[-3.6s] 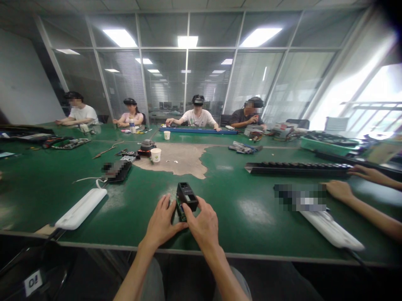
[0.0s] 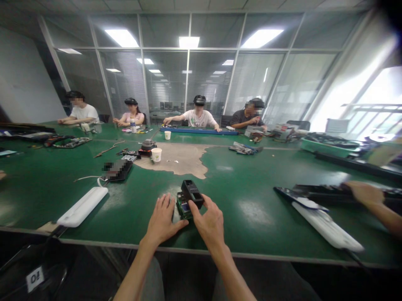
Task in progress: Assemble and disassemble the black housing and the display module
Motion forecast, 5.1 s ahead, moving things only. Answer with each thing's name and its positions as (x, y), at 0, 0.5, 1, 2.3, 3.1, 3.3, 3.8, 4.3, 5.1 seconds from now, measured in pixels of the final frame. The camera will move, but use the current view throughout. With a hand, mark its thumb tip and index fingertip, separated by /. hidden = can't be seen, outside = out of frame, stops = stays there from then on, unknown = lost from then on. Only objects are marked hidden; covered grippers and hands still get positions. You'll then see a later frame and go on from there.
black plastic housing: (192, 193) (185, 200) (185, 201) (184, 203) (183, 200) (191, 191) (202, 200) (202, 202) (196, 194)
right hand: (194, 202)/(199, 195) (185, 207)/(190, 200) (186, 209)/(191, 202) (184, 212)/(194, 199) (184, 208)/(189, 201) (192, 200)/(197, 192) (204, 208)/(209, 201) (200, 210)/(215, 198) (197, 203)/(204, 196)

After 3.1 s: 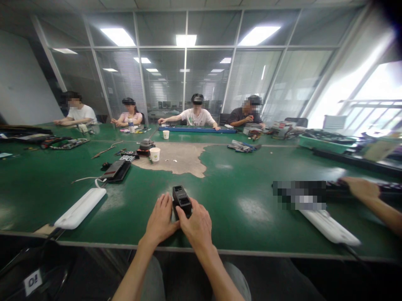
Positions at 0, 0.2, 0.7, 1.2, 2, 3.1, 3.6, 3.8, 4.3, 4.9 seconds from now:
black plastic housing: (182, 200) (189, 190) (201, 199) (200, 201) (194, 193) (181, 203) (181, 203) (182, 196) (197, 198) (198, 199)
right hand: (182, 207)/(187, 200) (190, 199)/(195, 191) (202, 207)/(207, 199) (198, 208)/(214, 196) (195, 202)/(202, 195) (179, 210)/(188, 200) (180, 209)/(185, 202) (182, 203)/(187, 194) (198, 204)/(202, 196) (195, 207)/(210, 195)

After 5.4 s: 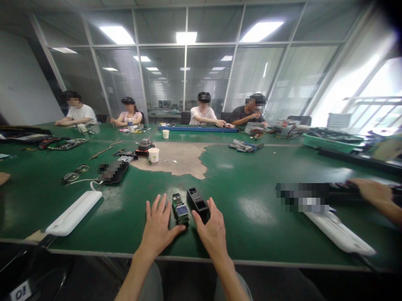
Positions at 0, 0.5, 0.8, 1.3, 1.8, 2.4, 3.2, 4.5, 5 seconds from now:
black plastic housing: (197, 203) (194, 198) (181, 199) (180, 208) (180, 207) (186, 194) (196, 202) (181, 200) (179, 207)
left hand: (184, 225)/(172, 202) (183, 226)/(177, 205) (180, 224)/(175, 204) (175, 224)/(171, 199) (173, 222)/(171, 199) (183, 228)/(171, 200) unknown
right hand: (196, 211)/(211, 198) (196, 208)/(203, 198) (182, 208)/(189, 196) (181, 218)/(187, 205) (178, 215)/(183, 205) (186, 204)/(192, 194) (196, 208)/(206, 199) (181, 205)/(189, 195) (179, 215)/(188, 202)

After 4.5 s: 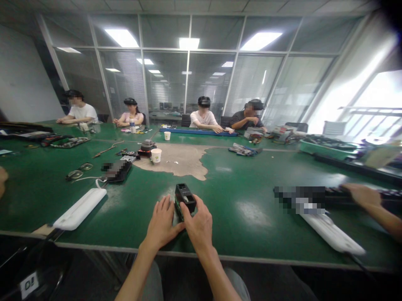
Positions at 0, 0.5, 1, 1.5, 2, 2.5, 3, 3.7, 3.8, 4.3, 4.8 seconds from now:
black plastic housing: (185, 198) (183, 205) (183, 206) (184, 201) (202, 195) (202, 201) (201, 202) (201, 196) (194, 195) (185, 202) (185, 205)
right hand: (186, 203)/(193, 194) (183, 213)/(191, 201) (181, 213)/(191, 202) (184, 207)/(189, 200) (202, 203)/(208, 196) (202, 207)/(208, 201) (200, 209)/(214, 199) (201, 205)/(208, 198) (195, 204)/(201, 196) (183, 207)/(190, 201) (182, 211)/(192, 199)

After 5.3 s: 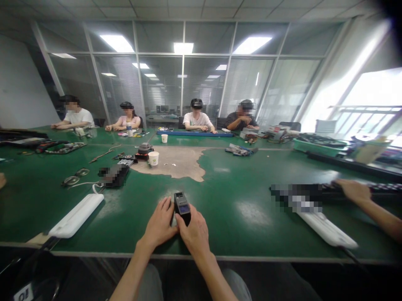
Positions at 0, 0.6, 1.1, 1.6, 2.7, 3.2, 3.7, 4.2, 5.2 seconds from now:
black plastic housing: (182, 207) (197, 196) (200, 203) (199, 204) (184, 201) (184, 206) (184, 206) (200, 197) (202, 205)
left hand: (176, 224)/(177, 201) (186, 225)/(177, 201) (185, 223)/(178, 202) (186, 226)/(177, 202) (183, 224)/(178, 204) (177, 223)/(175, 201) (178, 222)/(175, 201) (185, 224)/(176, 201) (185, 225)/(176, 200)
right hand: (181, 214)/(186, 205) (197, 203)/(202, 195) (200, 209)/(204, 201) (197, 210)/(211, 199) (183, 205)/(189, 201) (182, 214)/(191, 203) (182, 214)/(188, 206) (200, 203)/(205, 195) (199, 211)/(211, 199)

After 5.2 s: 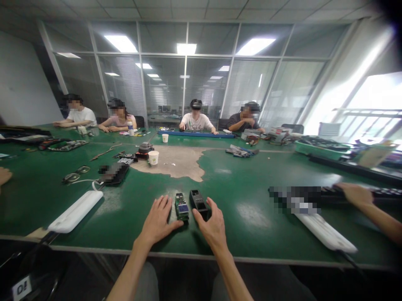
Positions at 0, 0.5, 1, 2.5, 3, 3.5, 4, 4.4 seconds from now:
black plastic housing: (199, 204) (199, 204) (199, 204) (182, 206) (190, 194) (199, 203) stops
right hand: (196, 209)/(208, 198) (197, 212)/(207, 201) (198, 211)/(204, 204) (179, 214)/(186, 207) (190, 203)/(196, 195) (200, 210)/(206, 203) (196, 211)/(210, 200) (197, 211)/(205, 204)

